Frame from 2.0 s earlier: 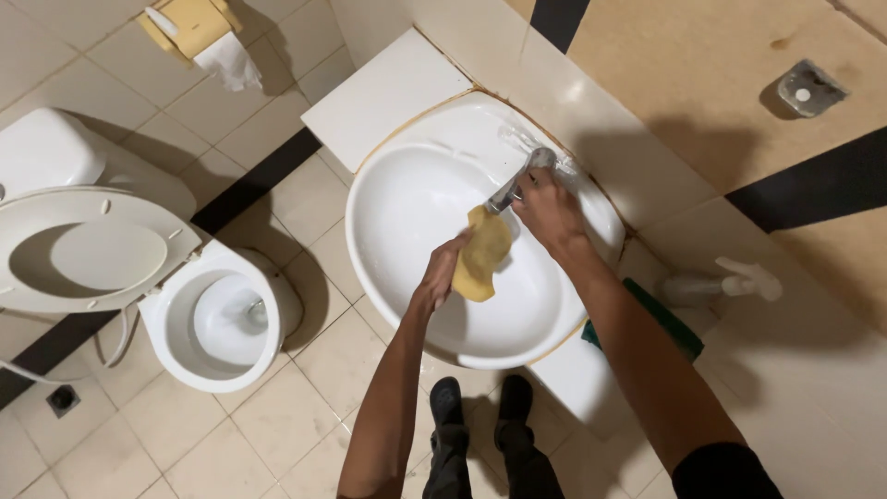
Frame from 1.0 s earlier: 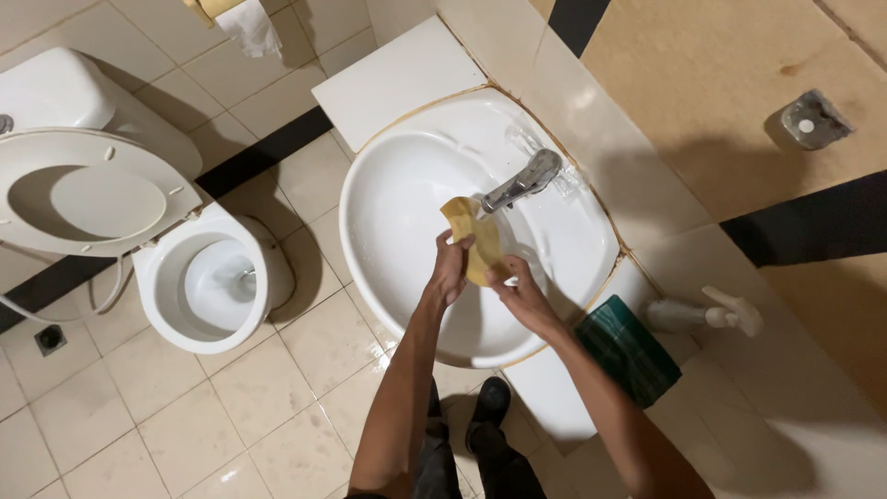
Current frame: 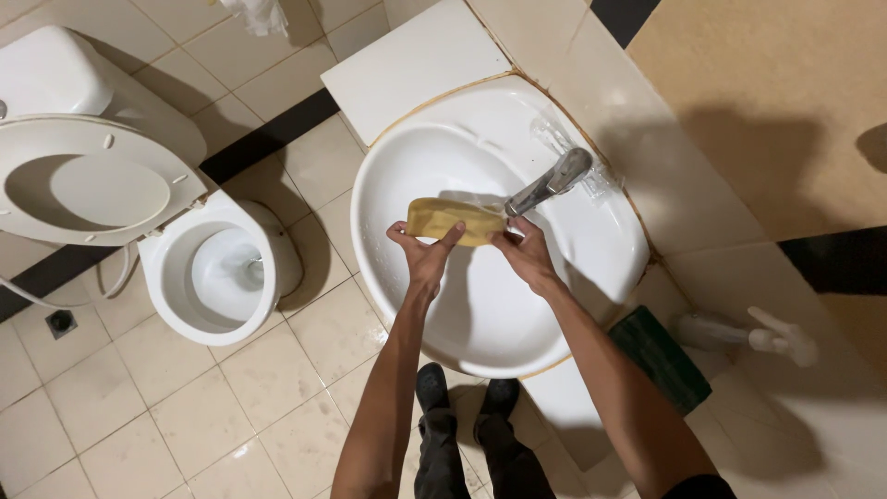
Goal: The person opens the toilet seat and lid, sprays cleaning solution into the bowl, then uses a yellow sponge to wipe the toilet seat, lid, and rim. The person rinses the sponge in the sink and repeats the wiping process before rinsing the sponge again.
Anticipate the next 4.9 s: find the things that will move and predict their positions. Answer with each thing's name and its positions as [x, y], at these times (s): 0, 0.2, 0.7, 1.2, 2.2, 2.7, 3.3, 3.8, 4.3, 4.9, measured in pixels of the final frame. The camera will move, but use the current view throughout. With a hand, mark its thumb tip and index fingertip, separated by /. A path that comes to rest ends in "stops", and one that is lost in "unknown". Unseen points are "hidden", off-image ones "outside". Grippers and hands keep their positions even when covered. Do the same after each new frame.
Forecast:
yellow sponge: [456, 222] [460, 220] [498, 217] [502, 215] [514, 219] [508, 211] [470, 214] [495, 221] [516, 216] [481, 207]
left hand: [460, 226]/[412, 222] [462, 223]/[420, 219] [491, 223]/[458, 214] [495, 220]/[467, 208] [489, 214]/[469, 197] [491, 214]/[463, 195] [455, 227]/[434, 214] [479, 229]/[477, 213] [499, 217]/[494, 196] [478, 212]/[452, 186]
right hand: [489, 236]/[494, 224] [497, 230]/[497, 225] [533, 226]/[542, 210] [533, 227]/[548, 210] [531, 241]/[545, 227] [534, 226]/[552, 207] [483, 226]/[489, 207] [510, 230]/[511, 220] [524, 227]/[528, 212] [498, 221]/[505, 202]

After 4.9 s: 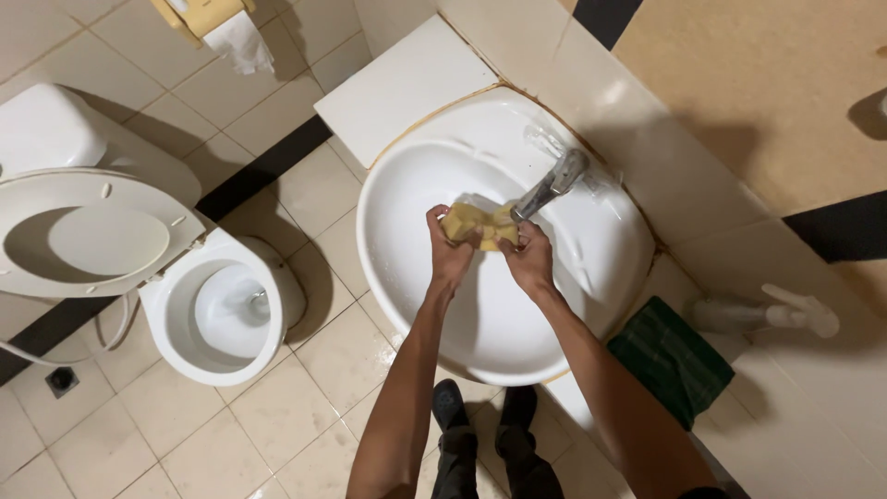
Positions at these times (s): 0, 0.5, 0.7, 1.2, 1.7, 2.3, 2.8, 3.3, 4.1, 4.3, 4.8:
yellow sponge: [481, 226] [492, 237] [485, 237] [444, 254] [436, 264] [442, 190] [461, 133] [447, 139] [431, 267] [458, 294] [563, 357]
left hand: [479, 232]/[451, 207] [483, 241]/[470, 213] [471, 245]/[457, 214] [425, 246]/[403, 238] [406, 247]/[397, 253] [438, 188]/[399, 172] [470, 163]/[425, 108] [448, 176]/[397, 116] [419, 304]/[393, 237] [443, 330]/[421, 261] [537, 380]/[526, 317]
right hand: [499, 239]/[504, 219] [537, 226]/[567, 174] [530, 237]/[545, 184] [483, 307]/[483, 264] [467, 292]/[459, 235] [483, 213]/[472, 160] [496, 157]/[489, 100] [472, 157]/[466, 104] [460, 295]/[461, 237] [487, 325]/[491, 267] [580, 391]/[593, 336]

